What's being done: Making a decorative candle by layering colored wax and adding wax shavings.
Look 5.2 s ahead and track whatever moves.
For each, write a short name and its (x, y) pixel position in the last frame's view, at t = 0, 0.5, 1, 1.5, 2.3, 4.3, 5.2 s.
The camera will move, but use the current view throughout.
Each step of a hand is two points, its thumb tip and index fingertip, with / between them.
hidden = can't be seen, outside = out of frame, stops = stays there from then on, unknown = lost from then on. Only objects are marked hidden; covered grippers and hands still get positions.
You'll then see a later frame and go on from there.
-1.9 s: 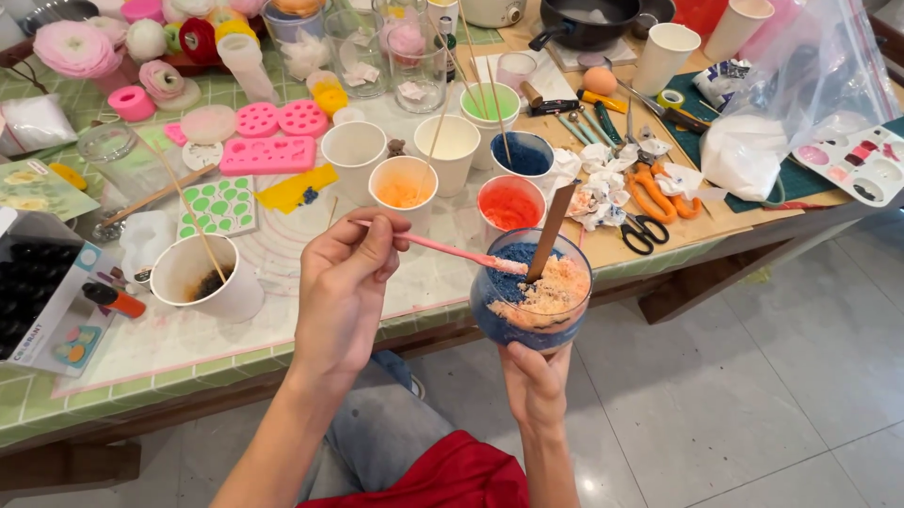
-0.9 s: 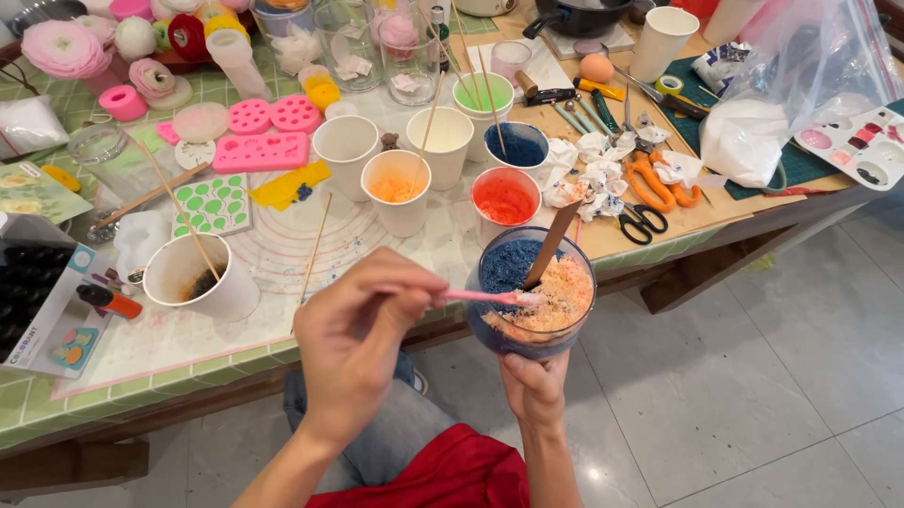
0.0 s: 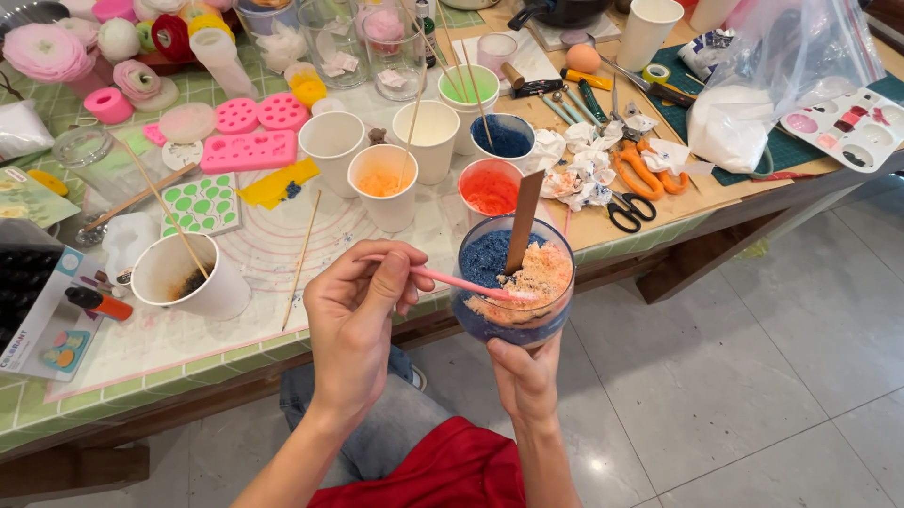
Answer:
glass candle with blue and orange wax: (514, 279) (505, 282) (380, 270) (284, 272) (414, 229) hidden (192, 212)
pink plastic sculpting tool: (452, 281) (433, 286) (182, 283) (119, 302) (358, 226) hidden (121, 211)
paper cup with dark wax and skewer: (189, 277) (189, 277) (189, 277) (189, 277) (177, 196) (386, 82) (386, 82)
left hand: (398, 258)/(419, 256) (388, 261)/(406, 258) (137, 297)/(159, 285) (224, 257)/(224, 247) (212, 212)/(61, 161) (330, 76)/(301, 20) (189, 275)/(134, 227)
right hand: (496, 344)/(531, 275) (489, 345)/(527, 276) (389, 320)/(427, 240) (309, 319)/(342, 240) (440, 297)/(474, 215) unknown

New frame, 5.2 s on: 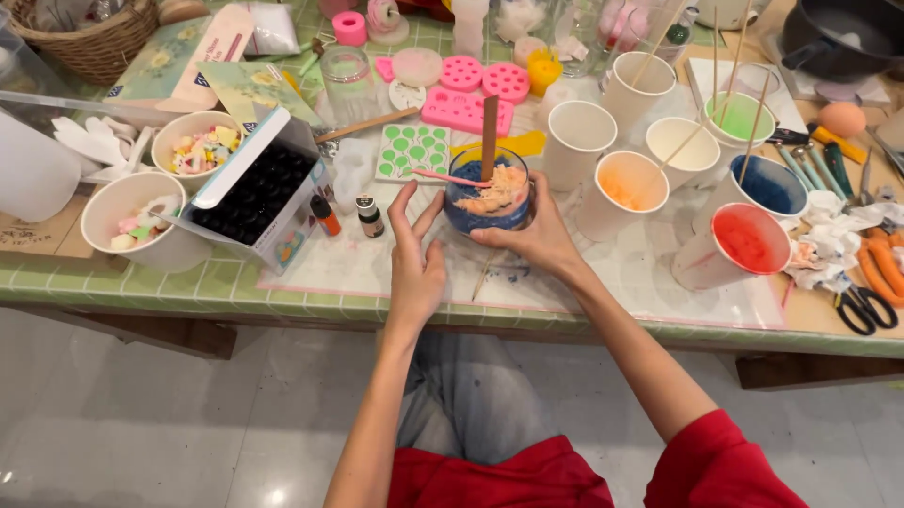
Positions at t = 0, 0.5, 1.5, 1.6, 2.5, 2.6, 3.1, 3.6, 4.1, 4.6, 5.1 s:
glass candle with blue and orange wax: (487, 193) (485, 202) (504, 219) stops
pink plastic sculpting tool: (451, 178) (450, 191) (467, 210) stops
paper cup with orange wax: (624, 193) (624, 193) (624, 193) (624, 193) (624, 193) (624, 193) (624, 193) (624, 193) (635, 207) (606, 294) (605, 334)
wooden stirring stick: (678, 150) (678, 150) (678, 150) (678, 150) (678, 150) (678, 150) (678, 150) (678, 150) (678, 150) (605, 254) (565, 343)
left hand: (435, 243)/(412, 184) (438, 254)/(420, 188) (804, 495)/(803, 467) outside/(829, 498) (763, 455)/(814, 460) (765, 464)/(810, 467) (740, 490)/outside (583, 385)/(603, 380) (502, 401)/(526, 393) (562, 266)/(553, 239) (611, 363)/(598, 360)
right hand: (476, 237)/(512, 173) (475, 248)/(513, 174) (754, 480)/(753, 447) (800, 487)/(744, 447) outside outside (733, 468)/(677, 412) (639, 317)/(687, 264) (601, 236)/(676, 201) (613, 357)/(623, 261) (602, 391)/(613, 293)

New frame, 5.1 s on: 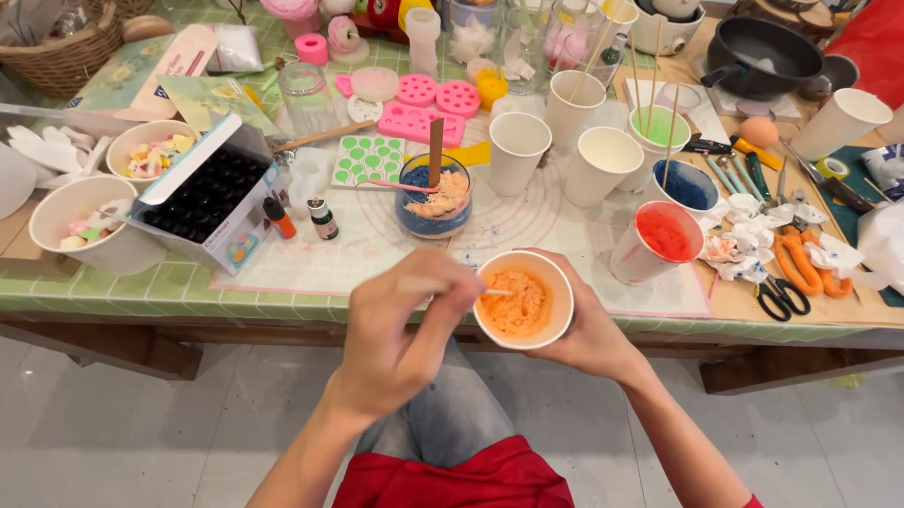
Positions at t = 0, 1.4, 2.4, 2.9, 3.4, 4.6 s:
paper cup with orange wax: (523, 301) (455, 160) (462, 160) (469, 163) (471, 168) (473, 173)
wooden stirring stick: (459, 288) (423, 180) (393, 196) (393, 195) (386, 200) (387, 236)
left hand: (475, 286)/(466, 285) (425, 184)/(433, 178) (411, 194)/(420, 188) (398, 197)/(409, 192) (389, 199)/(403, 197) (386, 241)/(400, 231)
right hand: (510, 345)/(519, 255) (486, 188)/(450, 132) (495, 186)/(457, 133) (501, 191)/(460, 133) (502, 194)/(462, 137) (505, 197)/(464, 141)

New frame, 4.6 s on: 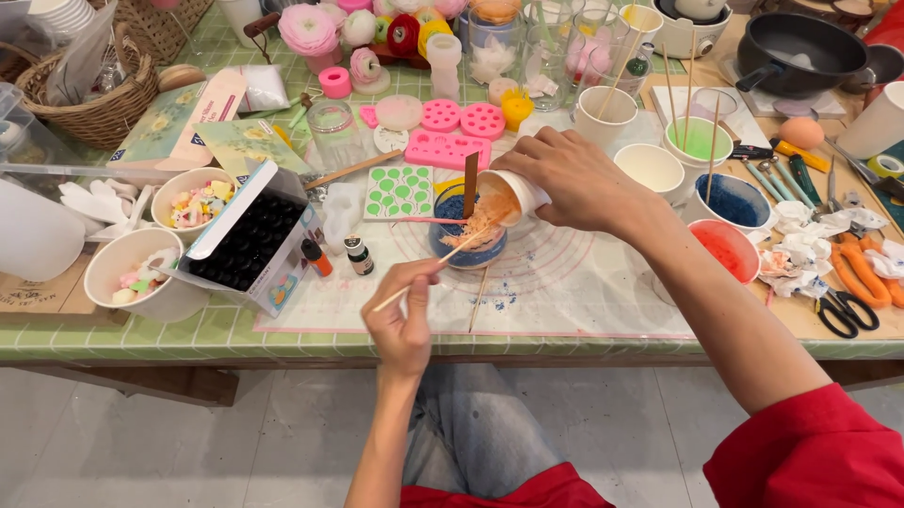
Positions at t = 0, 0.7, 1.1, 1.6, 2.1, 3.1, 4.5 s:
paper cup with orange wax: (508, 196) (507, 195) (507, 194) (509, 194) (513, 195) (510, 191) (538, 192)
wooden stirring stick: (431, 270) (452, 264) (441, 262) (451, 232) (440, 244) (470, 266) (457, 278)
left hand: (427, 272)/(441, 261) (443, 269)/(458, 257) (428, 271)/(444, 260) (444, 241)/(455, 227) (426, 255)/(438, 242) (456, 288)/(464, 275) (454, 281)/(467, 273)
right hand: (541, 217)/(497, 164) (542, 214)/(495, 164) (539, 216)/(495, 164) (541, 216)/(496, 165) (549, 210)/(499, 164) (544, 212)/(500, 160) (560, 228)/(533, 160)

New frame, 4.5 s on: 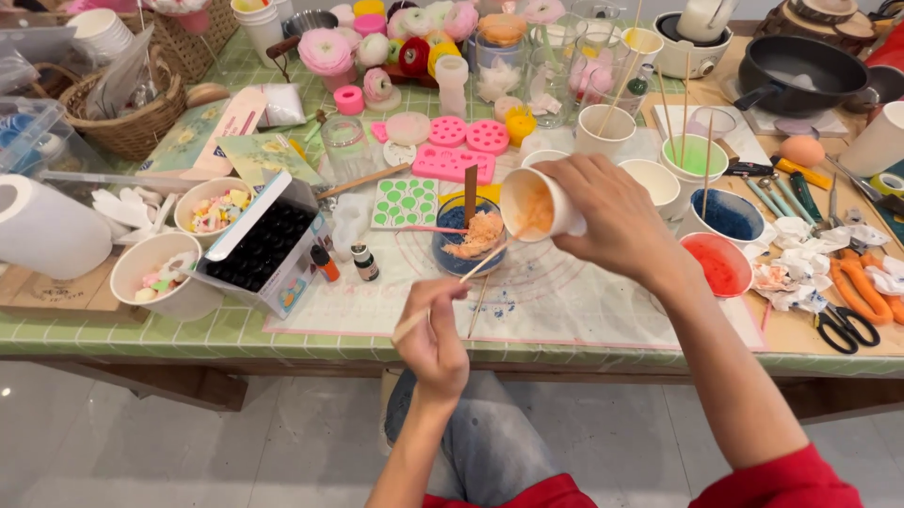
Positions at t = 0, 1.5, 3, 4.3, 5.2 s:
pink plastic sculpting tool: (431, 229) (445, 226) (445, 228) (453, 237) (457, 236)
paper cup with orange wax: (540, 205) (622, 269) stops
wooden stirring stick: (459, 284) (666, 317) (662, 314) stops
left hand: (456, 287)/(469, 280) (430, 230)/(438, 222) (419, 231)/(424, 223) (434, 241)/(439, 236) (441, 240)/(447, 235)
right hand: (561, 240)/(535, 175) (588, 298)/(627, 262) stops

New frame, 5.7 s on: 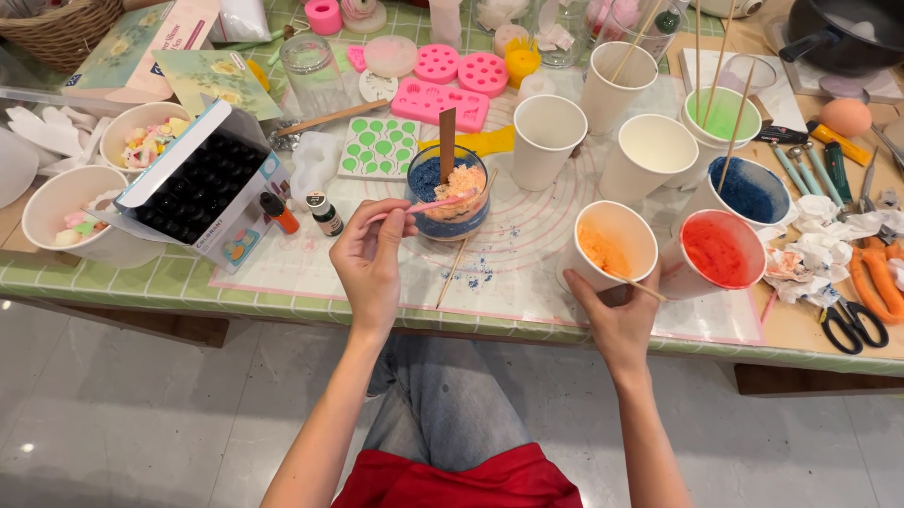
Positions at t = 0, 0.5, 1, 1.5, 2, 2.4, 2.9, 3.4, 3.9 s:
pink plastic sculpting tool: (424, 206) (423, 204) (409, 200) (415, 190) (415, 193) (422, 202) (425, 202) (429, 202) (436, 205)
left hand: (401, 212)/(409, 205) (399, 208)/(406, 201) (382, 211)/(388, 204) (390, 196)/(397, 188) (390, 194)/(398, 187) (398, 200)/(405, 194) (404, 205)/(412, 198) (413, 209)/(418, 202) (418, 212)/(422, 204)
right hand: (569, 279)/(619, 239) (555, 340)/(578, 325) (500, 235)/(490, 189) (490, 252)/(494, 228) (495, 269)/(496, 260) (497, 270)/(498, 261) (505, 271)/(507, 262) stops

